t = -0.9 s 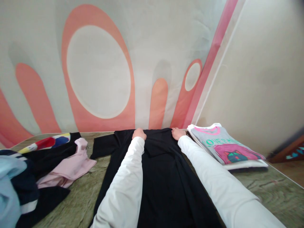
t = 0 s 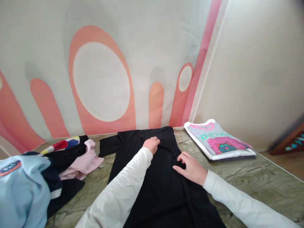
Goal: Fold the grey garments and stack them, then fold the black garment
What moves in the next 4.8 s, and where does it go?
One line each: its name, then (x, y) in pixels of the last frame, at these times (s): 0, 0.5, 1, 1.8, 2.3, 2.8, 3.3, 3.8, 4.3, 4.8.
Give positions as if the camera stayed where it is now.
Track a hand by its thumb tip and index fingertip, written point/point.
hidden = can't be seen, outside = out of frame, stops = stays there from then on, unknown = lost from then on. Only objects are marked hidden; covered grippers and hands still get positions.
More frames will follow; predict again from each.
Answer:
black T-shirt: (154, 172) (154, 172) (155, 172) (157, 180) (157, 176) (156, 177) stops
left hand: (157, 145)/(160, 145) (151, 144)/(155, 143) (156, 147)/(159, 144) (176, 163)/(175, 150) (171, 155)/(171, 152) (163, 149)/(167, 146) (159, 145)/(161, 145) (162, 148)/(163, 144) (164, 150)/(166, 143) (165, 148)/(166, 141)
right hand: (177, 165)/(178, 162) (179, 165)/(180, 168) (182, 159)/(176, 159) (175, 140)/(176, 136) (177, 138)/(176, 135) (179, 144)/(179, 142) (182, 153)/(180, 149) (184, 156)/(181, 152) (183, 156)/(181, 153) (179, 157)/(173, 151)

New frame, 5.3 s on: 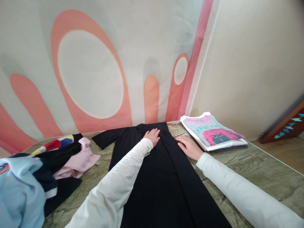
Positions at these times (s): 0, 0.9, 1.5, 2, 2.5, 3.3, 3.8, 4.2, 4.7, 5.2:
black T-shirt: (152, 170) (148, 164) (146, 169) stops
left hand: (160, 138)/(161, 132) (180, 182)/(181, 182) outside/(197, 216) outside (177, 199)/(175, 173) (174, 189)/(178, 176) (187, 204)/(186, 194) (190, 219)/(194, 200) (190, 220)/(194, 200) (188, 209)/(191, 191)
right hand: (180, 144)/(175, 140) (178, 151)/(180, 155) (171, 130)/(172, 134) (169, 130)/(172, 133) (186, 164)/(182, 153) (189, 174)/(181, 163) (188, 176)/(181, 161) (189, 168)/(184, 155) (180, 170)/(171, 158) (184, 160)/(178, 149)

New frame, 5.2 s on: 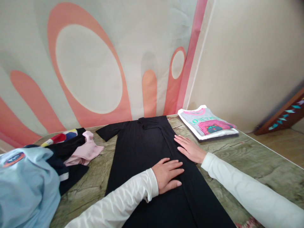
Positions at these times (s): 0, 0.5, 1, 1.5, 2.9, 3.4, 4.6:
left hand: (181, 185)/(185, 171) (183, 193)/(187, 181) (182, 193)/(187, 181) (182, 193)/(186, 180) (181, 187)/(185, 176) (180, 183)/(184, 177) (177, 176)/(181, 165)
right hand: (180, 148)/(175, 139) (173, 138)/(170, 132) (169, 127)/(167, 124) (168, 122)/(171, 124) (161, 137)/(160, 129) (171, 148)/(166, 138) (190, 167)/(183, 151)

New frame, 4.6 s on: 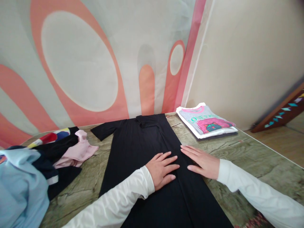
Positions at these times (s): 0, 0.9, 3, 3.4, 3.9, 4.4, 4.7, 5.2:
black T-shirt: (143, 157) (143, 157) (148, 157) (149, 153) (148, 153) (148, 153) (148, 151) (152, 149)
left hand: (175, 177)/(179, 166) (175, 176)/(177, 160) (148, 203)/(152, 188) (127, 132)/(128, 129) (120, 134)/(115, 129) (103, 132)/(100, 130) (124, 133)/(122, 127) (142, 129)/(144, 124)
right hand: (189, 167)/(181, 151) (202, 178)/(193, 167) (200, 194)/(199, 187) (162, 126)/(159, 124) (158, 125)/(160, 119) (159, 122)/(159, 119) (167, 115)/(164, 114) (168, 116)/(166, 116)

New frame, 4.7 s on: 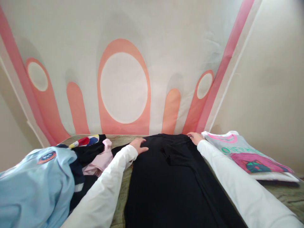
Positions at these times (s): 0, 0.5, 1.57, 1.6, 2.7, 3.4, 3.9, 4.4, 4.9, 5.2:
black T-shirt: (167, 176) (171, 173) (171, 176) (171, 176) (170, 177) (170, 177) (169, 181) (170, 183) stops
left hand: (147, 149)/(146, 142) (164, 148)/(166, 143) (162, 144)/(163, 141) (161, 143)/(163, 141) (163, 141)/(161, 141) (169, 149)/(168, 148) (172, 161)/(172, 160) (181, 166)/(180, 158) (176, 164)/(177, 161) (174, 165)/(178, 164)
right hand: (191, 137)/(187, 135) (192, 138)/(189, 138) (193, 138)/(191, 137) (193, 138)/(191, 137) (192, 136)/(191, 136) (186, 144)/(188, 139) (186, 145)/(189, 139) (186, 144)/(188, 139) (189, 151)/(191, 152) (194, 166)/(192, 165)

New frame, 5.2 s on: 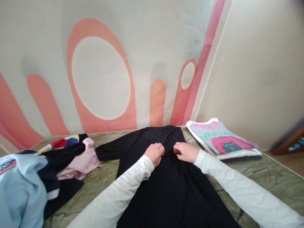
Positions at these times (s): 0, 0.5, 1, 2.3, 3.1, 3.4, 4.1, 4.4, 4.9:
black T-shirt: (158, 174) (159, 174) (157, 171) hidden hidden (168, 171) (169, 174) (170, 178) (167, 181)
left hand: (160, 157)/(163, 155) (165, 159)/(167, 154) (149, 144)/(148, 139) unknown
right hand: (179, 154)/(176, 154) (179, 156)/(177, 154) (174, 147)/(173, 144) (168, 143)/(166, 136) (166, 141)/(164, 135) (166, 141)/(164, 135) (168, 144)/(166, 136) (168, 143)/(166, 135) (191, 199)/(183, 174)

